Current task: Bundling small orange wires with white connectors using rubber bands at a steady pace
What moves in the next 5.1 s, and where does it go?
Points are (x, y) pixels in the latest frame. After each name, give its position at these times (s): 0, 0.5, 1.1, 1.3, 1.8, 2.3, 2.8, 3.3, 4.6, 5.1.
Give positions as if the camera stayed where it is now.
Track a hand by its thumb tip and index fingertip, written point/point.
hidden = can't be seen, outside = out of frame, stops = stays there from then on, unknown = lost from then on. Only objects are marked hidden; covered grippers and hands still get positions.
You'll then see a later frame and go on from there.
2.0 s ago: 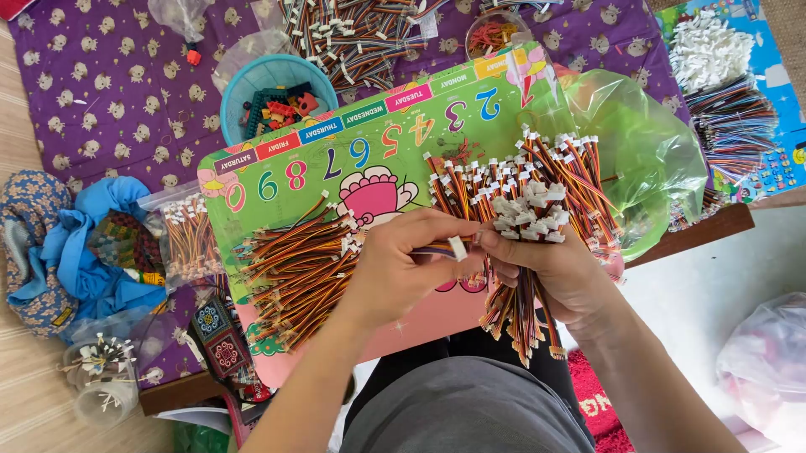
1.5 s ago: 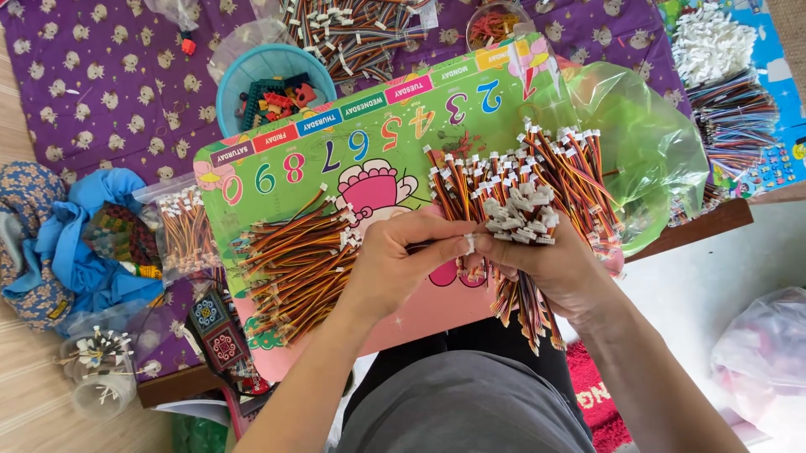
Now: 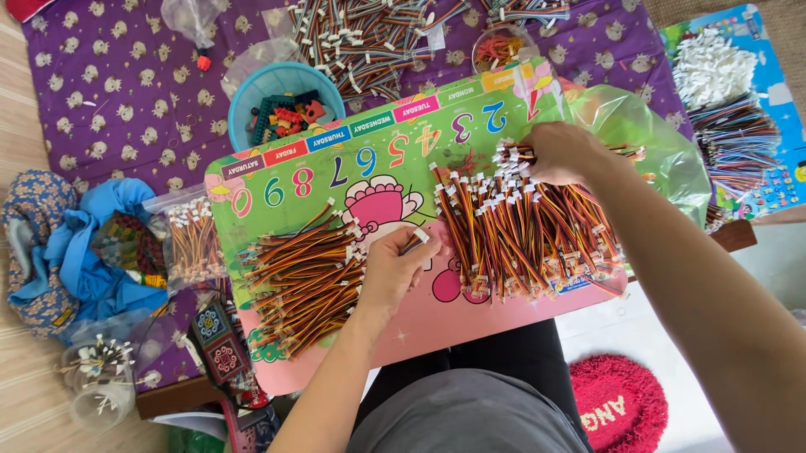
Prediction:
thick bundle of orange wires with white connectors: (567, 159) (571, 157) (610, 230) (564, 274) (546, 299) (549, 295) (539, 294) (639, 238) (507, 218) (539, 215)
short multicolored cable with white connector: (413, 242) (405, 240) (433, 241) (463, 259) (468, 275) (469, 283) (475, 264) (493, 263) (447, 143) (466, 222)
left hand: (443, 244)/(438, 240) (435, 239)/(422, 235) (454, 243)/(456, 217) (474, 268)/(486, 245) (475, 274)/(497, 260) (479, 288)/(490, 266) (501, 282)/(494, 247) (494, 267)/(503, 244) (451, 154)/(445, 147) (492, 234)/(496, 222)
right hand: (535, 168)/(530, 162) (541, 169)/(534, 165) (558, 227)/(560, 205) (507, 255)/(524, 263) (492, 268)/(499, 268) (491, 278)/(501, 275) (511, 255)/(514, 259) (598, 202)/(616, 207) (479, 215)/(484, 205) (509, 212)/(517, 218)

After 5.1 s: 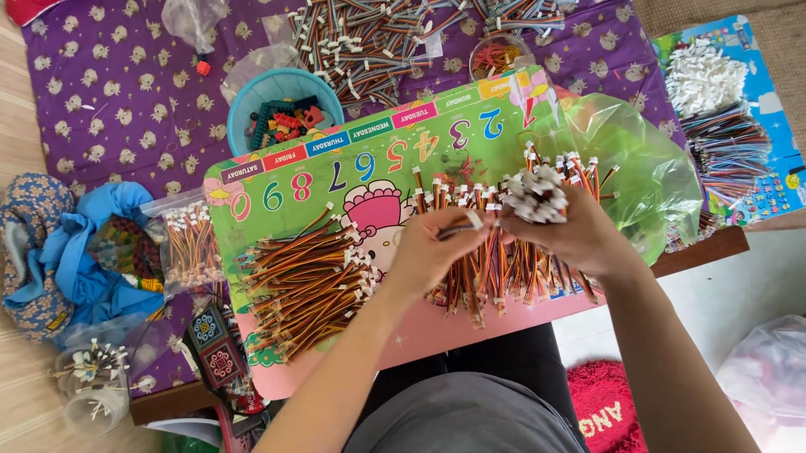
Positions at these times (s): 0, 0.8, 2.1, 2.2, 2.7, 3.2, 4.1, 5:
thick bundle of orange wires with white connectors: (534, 220) (576, 287) (504, 301) (487, 303) (472, 298) (302, 273) hidden hidden
short multicolored cable with white connector: (462, 226) (497, 279) (482, 255) (481, 255) (454, 304) (306, 278) (425, 254) hidden
small bunch of orange wires with white connectors: hidden hidden hidden hidden hidden hidden (496, 276) (497, 298)
left hand: (487, 239)/(491, 226) (507, 272)/(519, 256) (488, 264)/(492, 244) (489, 259)/(493, 258) (480, 322)/(473, 287) (308, 290)/(304, 265) (415, 259)/(414, 254) (396, 291)/(390, 295)
right hand: (504, 217)/(512, 223) (524, 268)/(529, 262) (488, 253)/(482, 251) (486, 259)/(473, 252) (469, 256)/(452, 256) (439, 283)/(439, 266) (518, 252)/(509, 247) (524, 265)/(515, 257)

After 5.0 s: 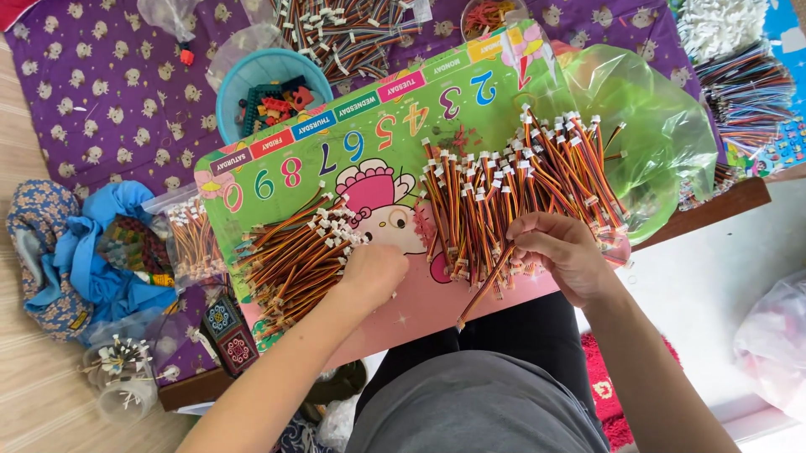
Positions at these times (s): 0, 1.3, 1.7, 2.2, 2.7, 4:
short multicolored cable with white connector: hidden (412, 285) (419, 310) (408, 322) (425, 299) (422, 202)
small bunch of orange wires with white connectors: (491, 277) (437, 265) (437, 283) (430, 296) (443, 286) (558, 166)
left hand: (394, 274)/(388, 278) (424, 277)/(434, 262) (430, 291)/(439, 283) (439, 363)/(437, 293) (441, 300)/(441, 281) (425, 214)/(420, 208)
right hand: (517, 241)/(508, 232) (445, 271)/(449, 244) (447, 279)/(441, 279) (447, 289)/(436, 285) (440, 293)/(433, 286) (509, 165)/(504, 166)

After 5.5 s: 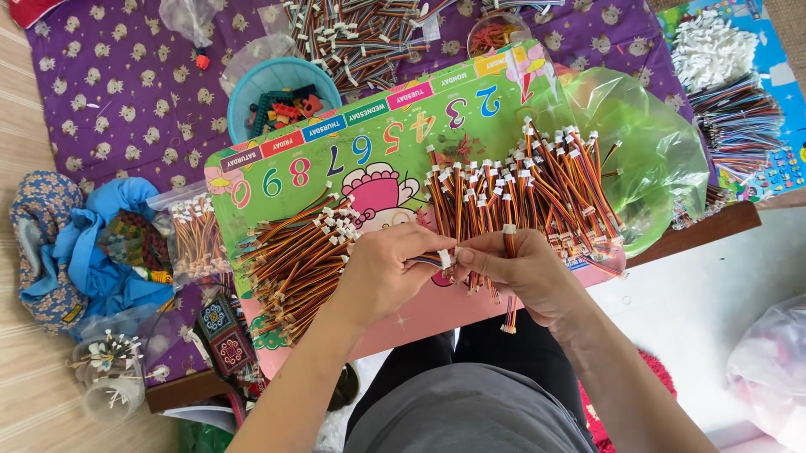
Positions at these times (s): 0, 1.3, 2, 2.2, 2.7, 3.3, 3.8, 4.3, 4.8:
short multicolored cable with white connector: (432, 259) (423, 181) (411, 174) (418, 179) (450, 231) (440, 244) (455, 237) (422, 201) (418, 195)
small bunch of orange wires with white connectors: (510, 274) (553, 185) (561, 212) (584, 228) (538, 242) (524, 266) (532, 256) (591, 219) (533, 197)
left hand: (440, 262)/(452, 249) (427, 188)/(420, 184) (419, 186)/(410, 184) (431, 190)/(433, 181) (456, 230)/(475, 212) (466, 241)/(475, 211) (467, 245)/(469, 222) (421, 208)/(421, 202) (422, 204)/(417, 201)
right hand: (458, 256)/(453, 254) (514, 157)/(531, 178) (517, 190)/(513, 187) (538, 204)/(529, 195) (483, 230)/(485, 199) (476, 228)/(463, 228) (462, 231)/(455, 225) (568, 168)/(567, 181) (505, 175)/(509, 182)

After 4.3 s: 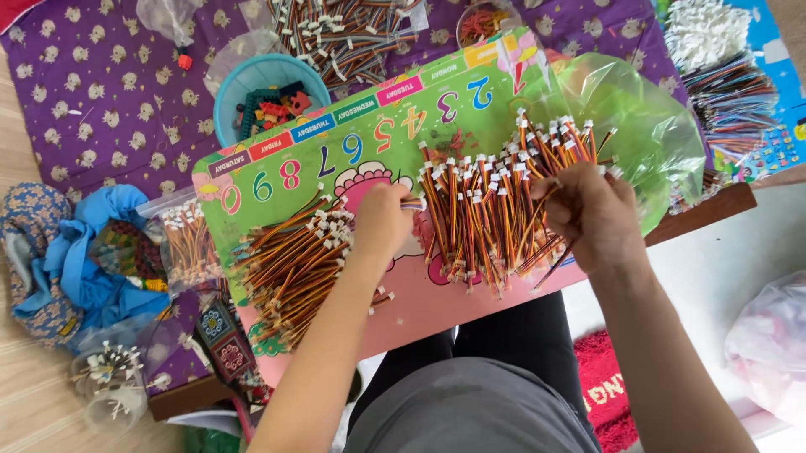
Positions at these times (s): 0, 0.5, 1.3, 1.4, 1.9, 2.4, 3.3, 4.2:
short multicolored cable with white connector: (413, 204) (409, 198) (400, 190) (403, 190) (454, 234) (456, 245) (406, 189) (403, 195)
small bunch of orange wires with white connectors: (584, 221) (525, 197) (524, 221) (529, 227) (544, 234) (535, 254) (551, 231) (497, 195)
left hand: (412, 211)/(413, 205) (413, 207)/(409, 203) (417, 200)/(418, 191) (424, 202)/(422, 192) (465, 242)/(478, 216) (464, 245)/(481, 231) (436, 211)/(425, 180) (411, 206)/(409, 198)
right hand: (559, 171)/(559, 183) (496, 177)/(501, 183) (485, 222)/(486, 226) (490, 230)/(496, 234) (489, 227)/(484, 205) (485, 235)/(473, 236) (513, 204)/(504, 209) (466, 203)/(478, 208)

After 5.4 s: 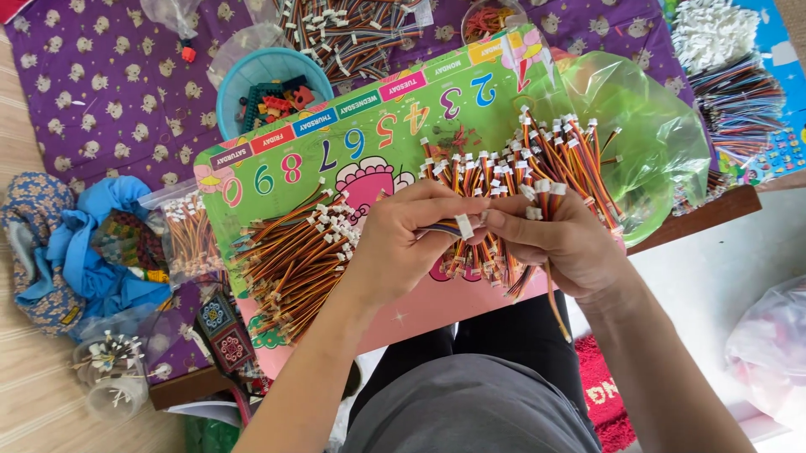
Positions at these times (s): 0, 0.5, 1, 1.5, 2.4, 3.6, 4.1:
short multicolored cable with white connector: (450, 226) (449, 227) (440, 194) (419, 202) (408, 191) (434, 240) (424, 225)
small bunch of orange wires with white connectors: (542, 242) (546, 244) (549, 233) (572, 211) (549, 185) (504, 268) (505, 267)
left hand: (470, 222)/(484, 202) (467, 237)/(479, 204) (463, 213)/(464, 186) (421, 209)/(418, 201) (428, 200)/(427, 190) (438, 243)/(453, 231) (432, 228)/(440, 220)
right hand: (489, 225)/(481, 216) (480, 231)/(474, 217) (500, 200)/(491, 201) (539, 167)/(558, 165) (513, 174)/(515, 169) (455, 244)/(451, 246) (450, 240)/(447, 232)

